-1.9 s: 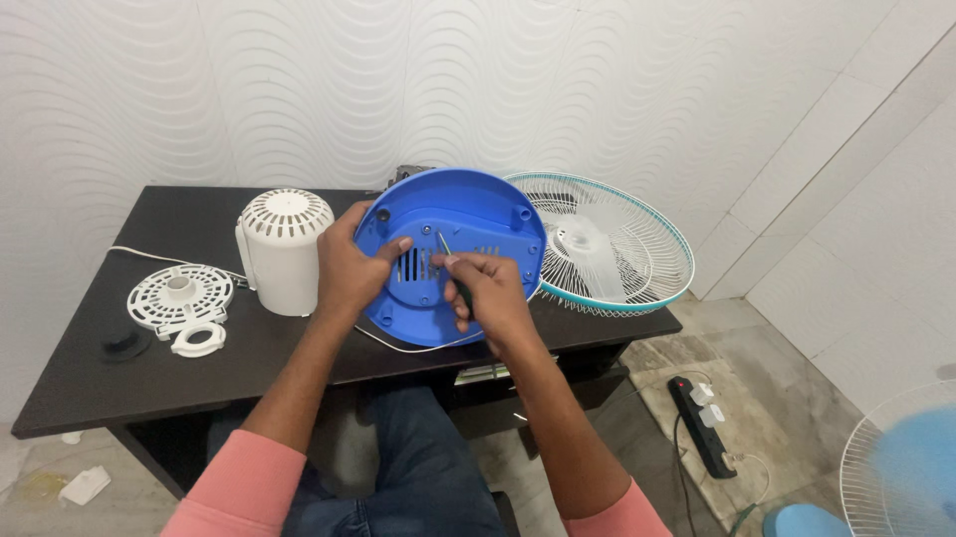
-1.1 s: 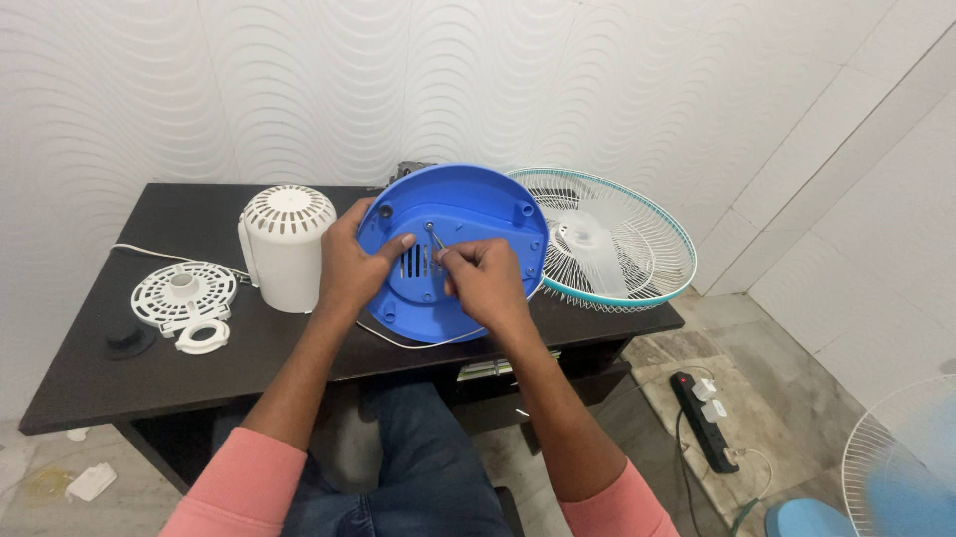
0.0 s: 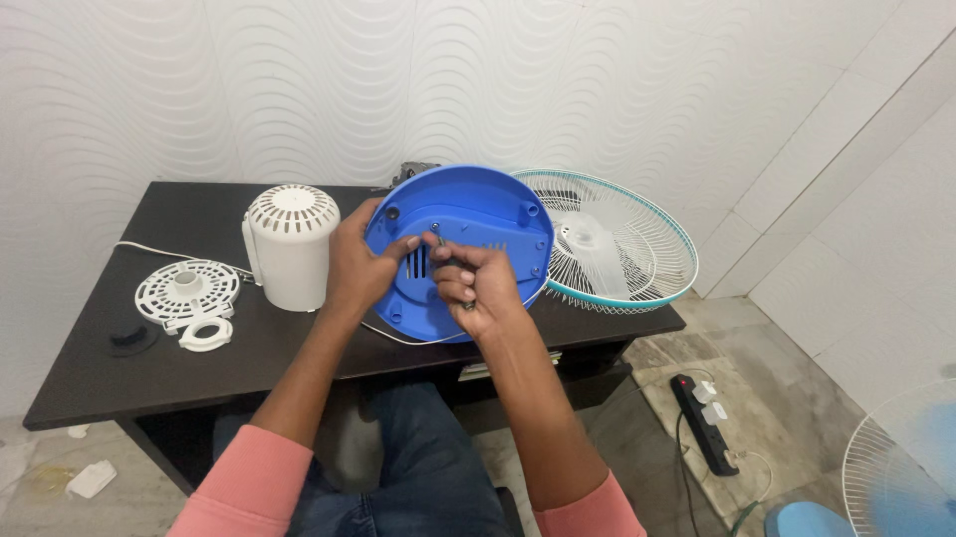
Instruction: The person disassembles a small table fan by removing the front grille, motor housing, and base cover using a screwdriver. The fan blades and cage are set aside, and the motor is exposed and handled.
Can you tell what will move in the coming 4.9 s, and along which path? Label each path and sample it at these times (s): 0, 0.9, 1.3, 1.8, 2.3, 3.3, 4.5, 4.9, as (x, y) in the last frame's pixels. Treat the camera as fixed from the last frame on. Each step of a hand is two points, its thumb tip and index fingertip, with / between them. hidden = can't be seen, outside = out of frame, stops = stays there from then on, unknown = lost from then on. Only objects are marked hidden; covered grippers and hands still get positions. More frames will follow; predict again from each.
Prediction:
blue plastic fan base: (459, 254) (461, 252) (462, 255) (452, 251) (449, 251) (441, 249) (427, 250) (434, 252)
green-handled screwdriver: (454, 265) (449, 253) (447, 246) (449, 254) (446, 273) (428, 270) (441, 267) (538, 269)
left hand: (417, 240)/(398, 209) (418, 239)/(400, 202) (422, 241)/(378, 185) (442, 237)/(437, 245) (433, 236)/(439, 246) (432, 239)/(434, 266) (388, 239)/(345, 192) (407, 240)/(348, 194)
right hand: (449, 242)/(428, 236) (437, 264)/(439, 258) (453, 270)/(459, 255) (444, 251)/(436, 246) (464, 270)/(432, 279) (442, 265)/(418, 284) (449, 263)/(436, 286) (534, 279)/(519, 282)

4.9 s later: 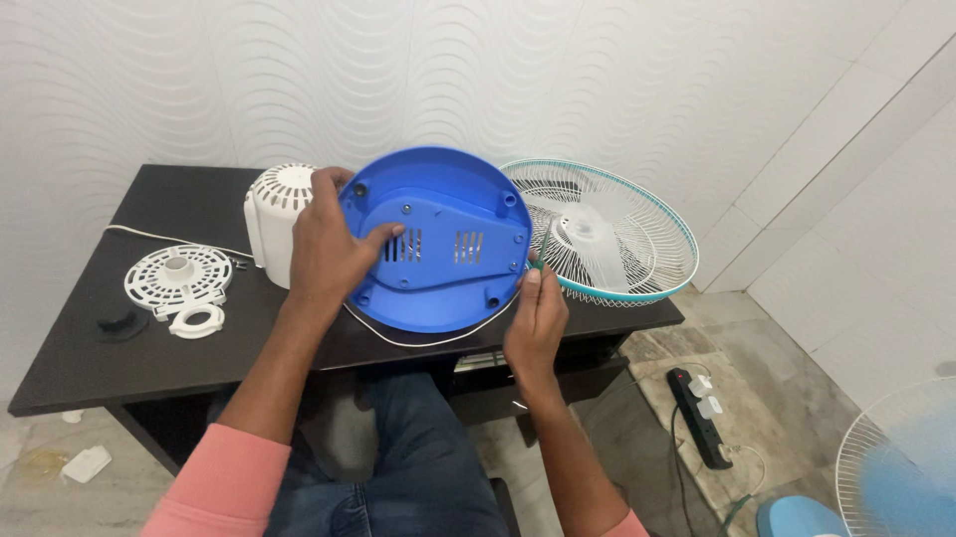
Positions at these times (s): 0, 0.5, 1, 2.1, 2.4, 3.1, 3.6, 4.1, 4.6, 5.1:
blue plastic fan base: (433, 239) (447, 238) (455, 237) stops
green-handled screwdriver: (539, 258) (546, 242) (465, 253) (462, 243) (451, 241) (446, 232) (459, 234) (454, 237) (455, 244) (447, 225)
left hand: (406, 226)/(346, 177) (418, 232)/(376, 212) (423, 229)/(390, 198) (425, 227)/(398, 201) (424, 227)/(400, 200) (427, 226)/(403, 201) stops
right hand: (536, 269)/(520, 271) (544, 256)/(534, 256) (465, 256)/(469, 253) (458, 237)/(454, 245) (458, 237)/(439, 255) (451, 256)/(453, 241) (462, 224)/(466, 254) (454, 228)/(441, 248) (461, 232)/(434, 238) (446, 263)/(456, 251)

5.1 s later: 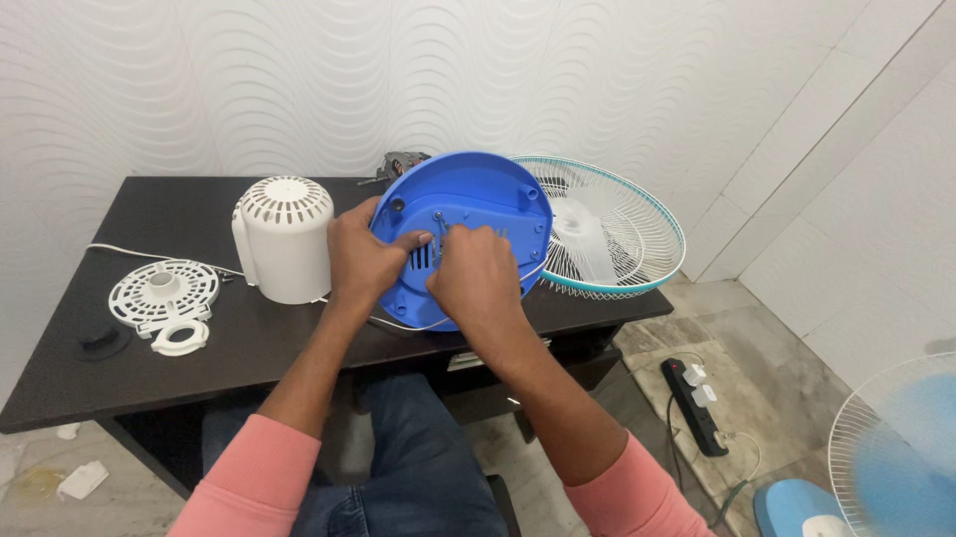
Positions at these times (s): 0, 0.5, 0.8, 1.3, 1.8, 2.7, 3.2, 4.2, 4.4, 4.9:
green-handled screwdriver: (445, 231) (452, 242) (451, 235) (460, 244) (460, 243) (444, 233) (457, 250) (454, 242) (460, 248) (453, 244)
right hand: (446, 269)/(456, 256) (446, 242)/(452, 236) (455, 228)/(442, 230) (461, 240)/(452, 245) (461, 242)/(448, 245) (447, 270)/(451, 230) (451, 252)/(448, 242) (458, 242)/(445, 247) (468, 235)/(441, 260) (450, 243)/(453, 248)

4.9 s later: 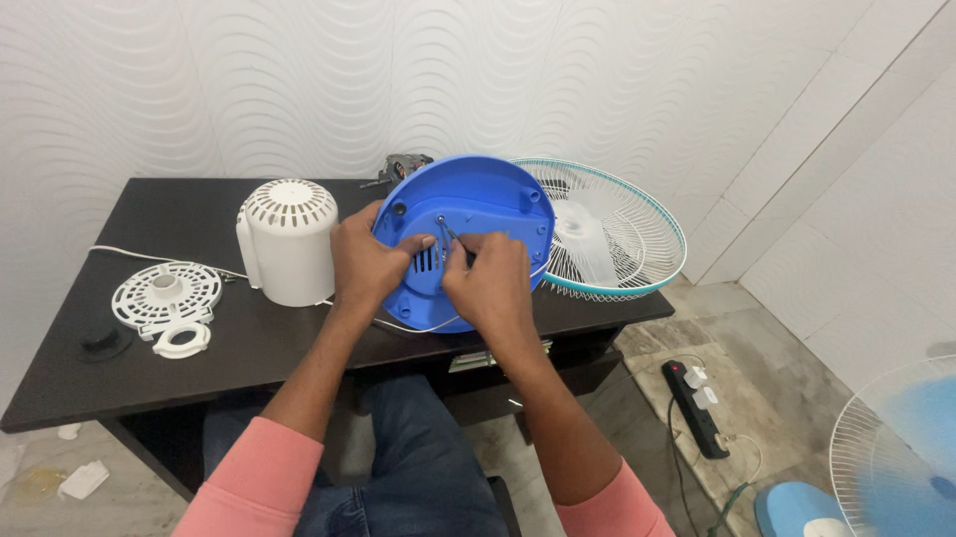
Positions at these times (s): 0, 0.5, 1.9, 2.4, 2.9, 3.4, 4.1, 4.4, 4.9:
right hand: (454, 245)/(457, 250) (454, 250)/(460, 239) (460, 270)/(451, 225) (466, 242)/(461, 234) (459, 250)/(454, 235) (466, 261)/(458, 225) (463, 234)/(441, 255) (454, 231)/(446, 244) (463, 257)/(469, 245)

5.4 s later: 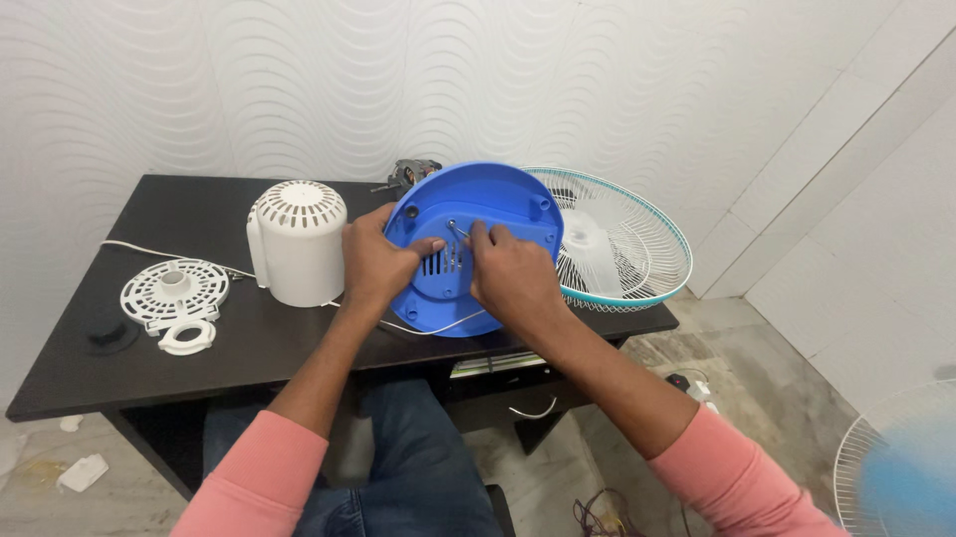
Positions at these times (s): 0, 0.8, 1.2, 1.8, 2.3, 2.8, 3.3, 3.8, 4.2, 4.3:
green-handled screwdriver: (466, 240) (475, 259) (472, 246) (481, 250) (479, 253) (479, 252) (476, 228) (460, 233) (482, 255) (480, 255)
right hand: (473, 251)/(480, 234) (477, 247)/(463, 260) (471, 244)/(454, 247) (466, 242)/(468, 233) (474, 252)/(466, 255) (473, 248)/(467, 252) (459, 228)/(466, 233) (468, 242)/(468, 223) (484, 249)/(477, 271) (482, 255)/(477, 273)

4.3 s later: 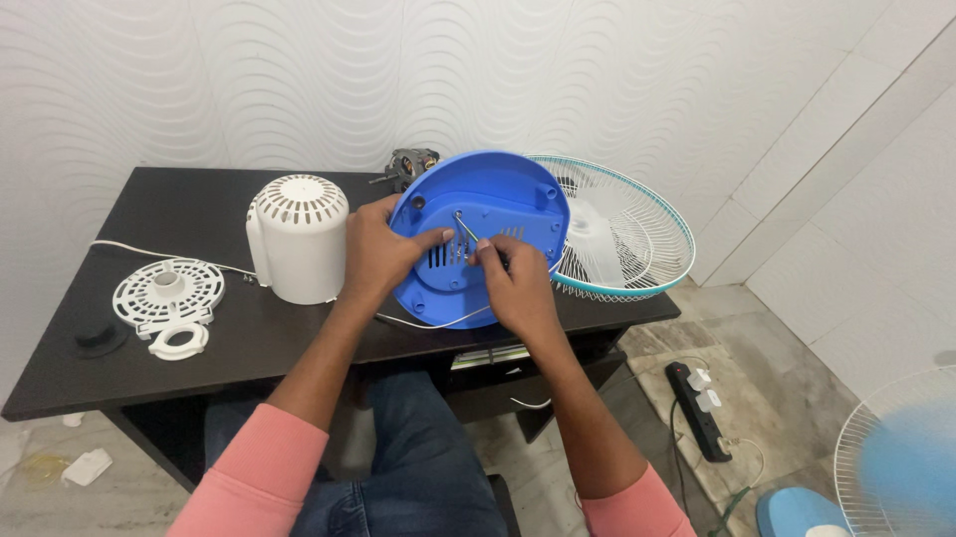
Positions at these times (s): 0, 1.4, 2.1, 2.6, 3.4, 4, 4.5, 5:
green-handled screwdriver: (481, 243) (477, 242) (484, 238) (487, 244) (468, 228) (482, 239) stops
right hand: (483, 243)/(477, 261) (479, 239)/(459, 254) (480, 244)/(485, 233) (487, 239)/(467, 251) (477, 263)/(474, 218) (482, 236)/(473, 237) (478, 237)/(467, 245) (479, 232)/(476, 236)

